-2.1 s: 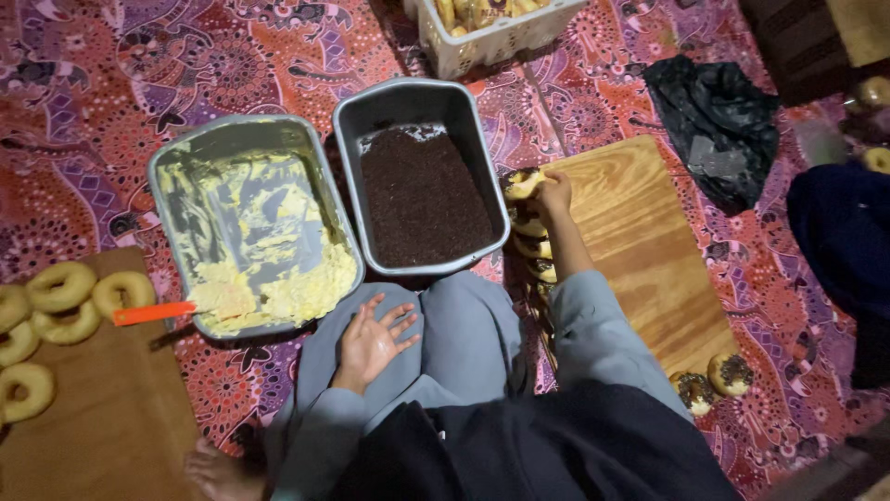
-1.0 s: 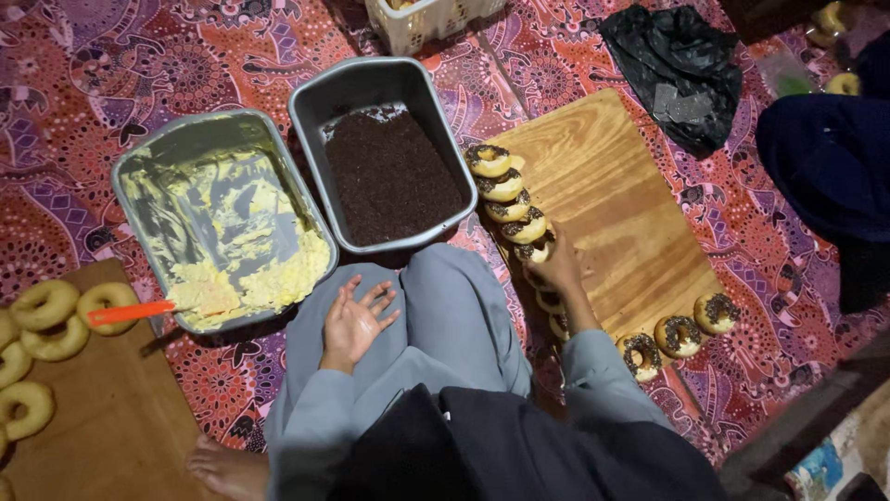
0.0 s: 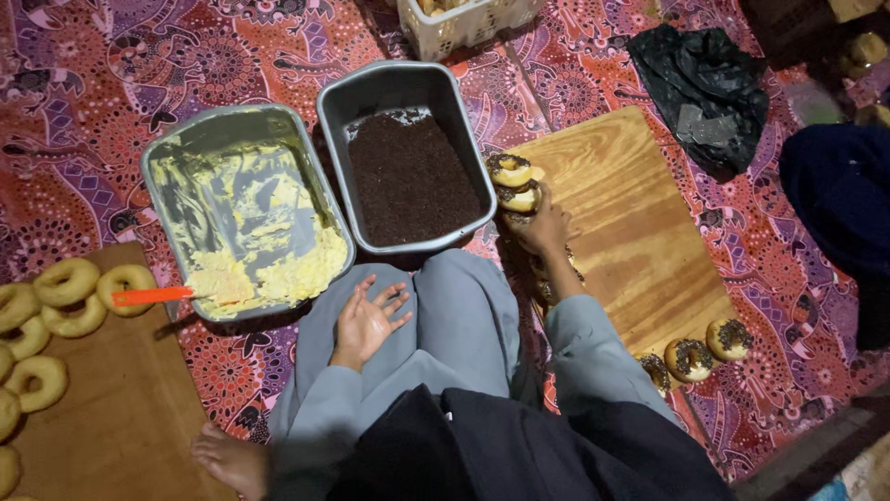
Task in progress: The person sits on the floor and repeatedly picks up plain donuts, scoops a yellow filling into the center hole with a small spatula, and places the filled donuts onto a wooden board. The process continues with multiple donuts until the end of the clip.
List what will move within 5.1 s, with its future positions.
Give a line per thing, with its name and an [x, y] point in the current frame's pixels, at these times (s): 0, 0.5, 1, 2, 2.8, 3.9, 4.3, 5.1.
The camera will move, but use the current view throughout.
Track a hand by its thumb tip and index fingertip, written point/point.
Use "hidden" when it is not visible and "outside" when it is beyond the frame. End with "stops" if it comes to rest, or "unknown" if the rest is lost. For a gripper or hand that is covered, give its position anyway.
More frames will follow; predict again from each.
ring donut: [65, 281] [65, 281] [65, 281] [65, 281] [94, 268] [309, 316] [248, 296] [215, 355]
ring donut: [74, 315] [74, 315] [74, 315] [74, 315] [65, 289] [324, 348] [295, 338] [277, 338]
left hand: [357, 286]/[375, 277] [356, 286]/[374, 277] [354, 289]/[373, 280] [70, 362]/[77, 357] [102, 265]/[63, 277] [304, 359]/[291, 343] [248, 357]/[269, 335] [232, 349]/[250, 319]
right hand: [506, 223]/[544, 185] [501, 208]/[535, 166] [499, 195]/[536, 155] [483, 174]/[525, 142] [503, 205]/[520, 190] [318, 310]/[313, 292] [273, 301]/[257, 290] [272, 352]/[246, 345]

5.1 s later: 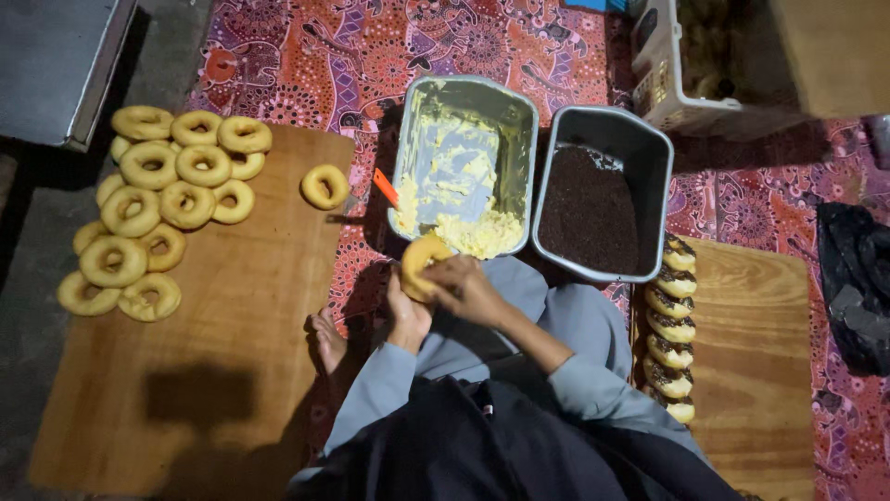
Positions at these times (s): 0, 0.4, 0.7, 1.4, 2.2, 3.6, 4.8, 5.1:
ring donut: [427, 262] [432, 266] [474, 292] [521, 278] [599, 252] outside stops
ring donut: [417, 283] [422, 283] [449, 285] [486, 285] [515, 320] [562, 347] [772, 461] [734, 467]
left hand: [391, 270]/[415, 255] [397, 265]/[424, 252] [429, 269]/[452, 257] [457, 275]/[481, 267] [486, 303]/[505, 304] [537, 313]/[548, 315] [503, 281]/[525, 289] [504, 286]/[524, 292]
right hand: [443, 288]/[431, 270] [453, 296]/[437, 268] [482, 320]/[483, 295] [508, 327]/[528, 285] [618, 253]/[610, 237] [590, 343]/[562, 327] [795, 475]/[800, 468] [761, 482]/[765, 470]

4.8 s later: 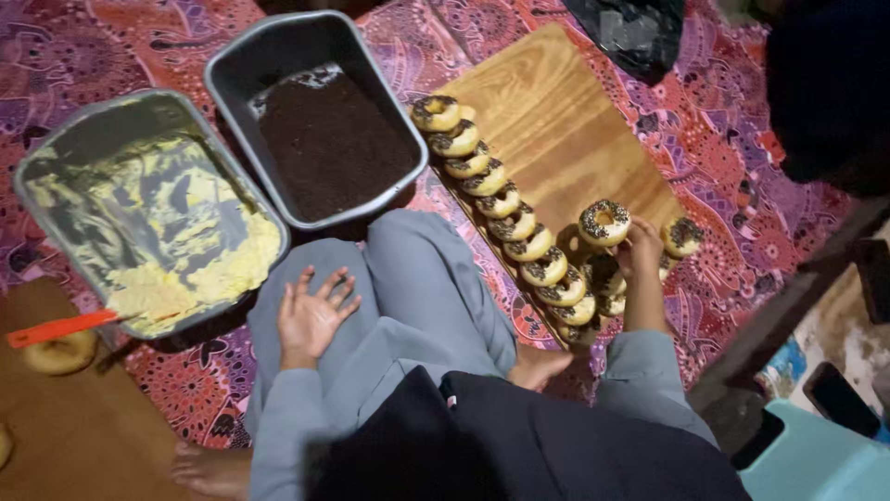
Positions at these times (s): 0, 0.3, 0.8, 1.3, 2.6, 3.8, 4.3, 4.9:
ring donut: [604, 223] [589, 245] [590, 253] [581, 258] hidden [567, 261] stops
ring donut: outside outside outside outside outside [286, 314] [206, 271] [153, 314]
ring donut: outside outside outside outside outside [222, 389] [222, 348] [220, 343]
left hand: [285, 283]/[312, 271] [288, 287]/[313, 274] [286, 288]/[311, 274] [277, 314]/[300, 298] outside [225, 380]/[226, 353] [210, 359]/[220, 338] [188, 358]/[203, 328]
right hand: [624, 218]/[625, 209] [613, 238]/[611, 227] [583, 279]/[604, 221] [571, 275]/[599, 226] [470, 191]/[485, 161] [321, 304]/[310, 276] [212, 256]/[200, 249] [200, 299]/[176, 291]

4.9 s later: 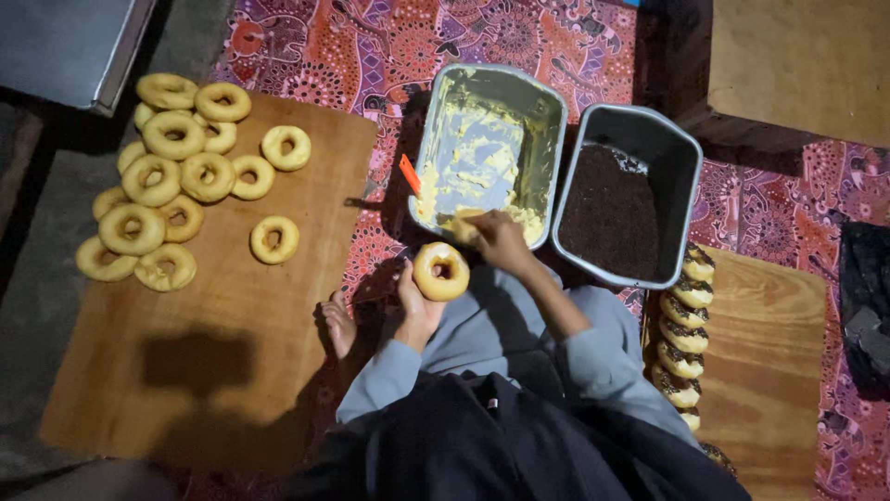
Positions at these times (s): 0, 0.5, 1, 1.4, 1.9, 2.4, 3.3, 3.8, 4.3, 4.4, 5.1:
ring donut: [467, 227] [462, 243] [498, 304] [542, 277] [527, 273] [596, 238] [733, 449] [721, 455] stops
ring donut: [441, 271] [443, 278] [473, 300] [487, 290] [494, 270] [540, 320] [540, 312] [559, 360] [596, 242] [597, 245] [699, 360]
left hand: [404, 259]/[429, 250] [410, 260]/[436, 251] [457, 288]/[464, 268] [449, 274]/[475, 266] [463, 260]/[489, 253] [511, 301]/[528, 304] [507, 284]/[529, 301] [551, 325]/[565, 327] [516, 284]/[538, 288] stops
right hand: [470, 238]/[464, 220] [474, 257]/[468, 237] [496, 308]/[501, 288] [520, 299]/[531, 271] [531, 302]/[535, 265] [593, 248]/[598, 234] [752, 465]/[770, 462] [660, 373]/[636, 352] [606, 237]/[608, 227] [594, 247]/[597, 236] [731, 361]/[717, 347]

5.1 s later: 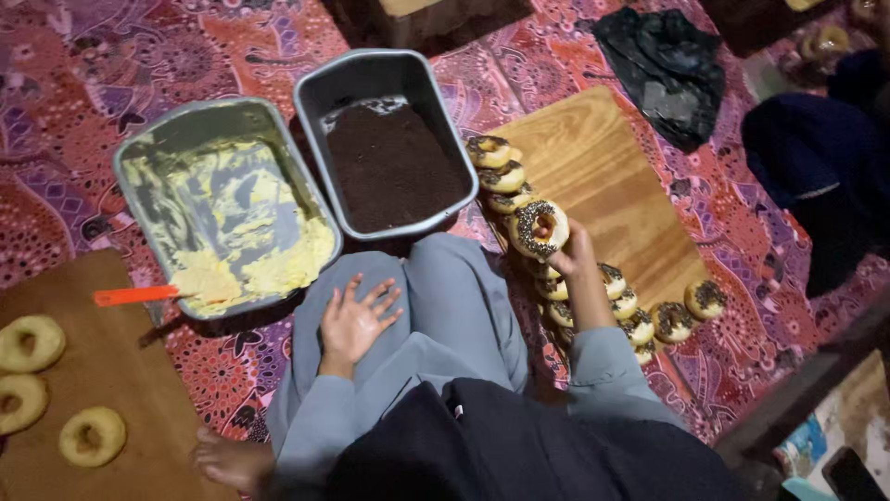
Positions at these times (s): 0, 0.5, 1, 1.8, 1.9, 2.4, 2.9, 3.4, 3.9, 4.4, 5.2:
ring donut: [540, 228] [434, 201] [428, 195] [597, 247] [594, 248] [600, 255] [587, 259] stops
ring donut: [92, 437] [92, 437] [92, 437] [92, 437] [92, 437] [92, 437] [92, 437] [92, 437] [83, 432] outside [259, 310]
ring donut: outside outside outside outside outside outside outside outside outside outside [256, 349]
left hand: [336, 288]/[361, 277] [338, 292]/[362, 282] [333, 294]/[356, 283] [342, 284]/[367, 272] [342, 284]/[369, 272] [345, 287]/[370, 274] [343, 287]/[368, 275] [335, 304]/[355, 291] [86, 444]/[91, 460] outside [227, 350]/[248, 334]
right hand: [557, 214]/[541, 211] [432, 193]/[423, 186] [436, 165]/[420, 171] [619, 249]/[625, 236] [612, 250]/[615, 239] [606, 299]/[639, 253] [599, 283]/[637, 239] [574, 277]/[600, 233] [551, 242]/[584, 217] [501, 220]/[519, 198] [283, 324]/[272, 303]

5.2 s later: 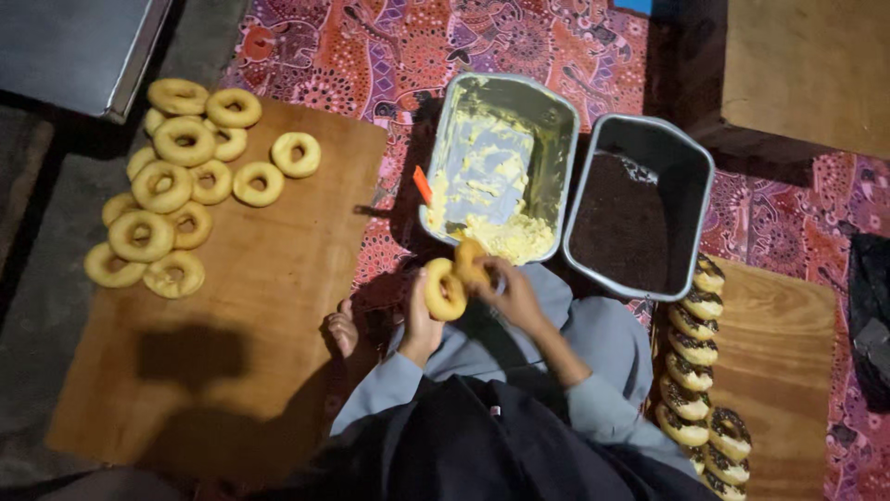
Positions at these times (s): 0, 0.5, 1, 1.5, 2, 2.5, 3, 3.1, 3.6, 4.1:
ring donut: [471, 264] [468, 253] [496, 237] [509, 287] [540, 287] [615, 239] [740, 356] [769, 390] [746, 412] [758, 417]
ring donut: [444, 289] [446, 283] [450, 285] [451, 286] [488, 283] [539, 325] [533, 321] [538, 321] [555, 325] [581, 305]
left hand: [419, 272]/[438, 273] [418, 267]/[441, 261] [416, 269]/[446, 264] [424, 272]/[451, 267] [463, 263]/[491, 260] [518, 302]/[541, 310] [508, 294]/[528, 306] [513, 295]/[531, 311] [534, 294]/[553, 312] [529, 291]/[544, 299]
right hand: [476, 287]/[480, 266] [478, 280]/[467, 263] [476, 263]/[478, 251] [501, 317]/[496, 289] [545, 319]/[537, 280] [599, 258]/[597, 250] [768, 375]/[754, 361] [783, 409]/[787, 401] [747, 431]/[762, 433] [606, 300]/[590, 288]

